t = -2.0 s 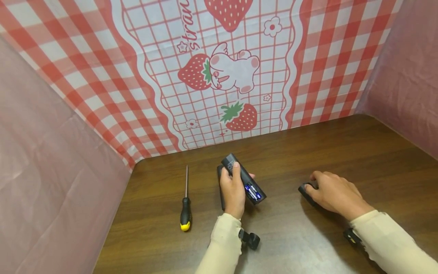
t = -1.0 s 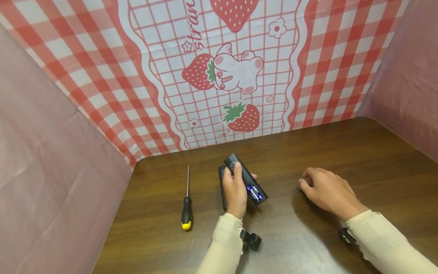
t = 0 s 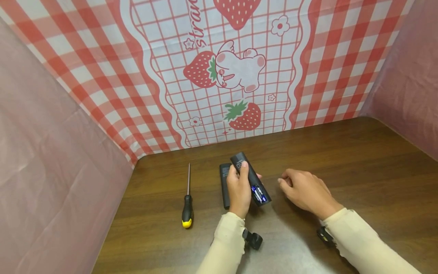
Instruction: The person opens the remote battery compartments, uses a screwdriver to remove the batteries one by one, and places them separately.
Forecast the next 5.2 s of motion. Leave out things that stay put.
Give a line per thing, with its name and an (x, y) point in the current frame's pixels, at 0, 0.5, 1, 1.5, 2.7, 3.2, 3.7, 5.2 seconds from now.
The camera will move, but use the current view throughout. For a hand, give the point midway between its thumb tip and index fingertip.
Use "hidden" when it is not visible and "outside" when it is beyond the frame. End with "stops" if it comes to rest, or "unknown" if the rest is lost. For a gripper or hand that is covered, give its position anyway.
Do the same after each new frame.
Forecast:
black remote with open battery compartment: (250, 178) (252, 179) (254, 180) (254, 180) (258, 179) (260, 178) (267, 172) (267, 173)
blue and white battery: (257, 196) (259, 196) (260, 197) (260, 197) (263, 196) (266, 195) (272, 190) (272, 190)
left hand: (250, 163) (252, 164) (255, 164) (254, 164) (255, 159) (254, 158) (255, 159) (237, 164)
right hand: (284, 179) (272, 173) (265, 172) (260, 170) (257, 165) (258, 165) (267, 159) (266, 162)

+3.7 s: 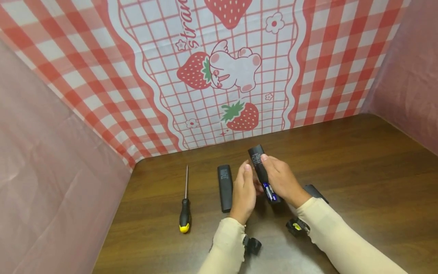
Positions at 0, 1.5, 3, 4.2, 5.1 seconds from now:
left hand: (252, 161) (233, 166) (200, 187) (192, 202) (191, 204)

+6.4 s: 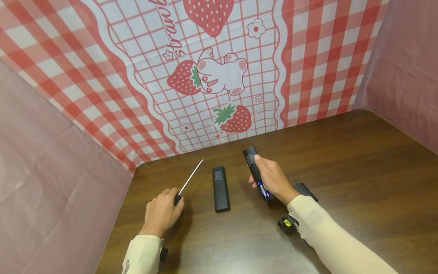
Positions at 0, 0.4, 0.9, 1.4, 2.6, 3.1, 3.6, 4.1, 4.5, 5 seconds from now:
screwdriver with black and yellow handle: (179, 196) (183, 194) (192, 197) (198, 198) (205, 201) (211, 203) (215, 205) (216, 203) stops
left hand: (185, 196) (188, 195) (199, 196) (205, 197) (211, 200) (217, 202) (220, 205) stops

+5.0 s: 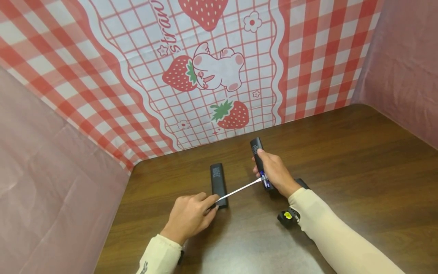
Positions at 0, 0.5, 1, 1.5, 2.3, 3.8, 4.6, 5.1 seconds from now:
blue and white battery: (265, 180) (266, 181) (266, 183) (266, 185) (266, 185) hidden (252, 220) (252, 220)
right hand: (260, 155) (260, 156) (260, 160) (261, 163) stops

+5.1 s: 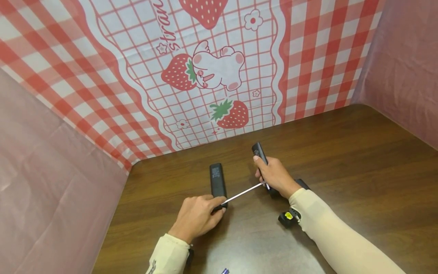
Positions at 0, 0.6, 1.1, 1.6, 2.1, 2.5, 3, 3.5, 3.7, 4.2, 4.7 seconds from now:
left hand: (229, 204) (229, 204) (229, 205) (229, 204) (226, 205) (225, 206) (223, 209) (224, 207) (223, 205) (220, 207) (220, 207)

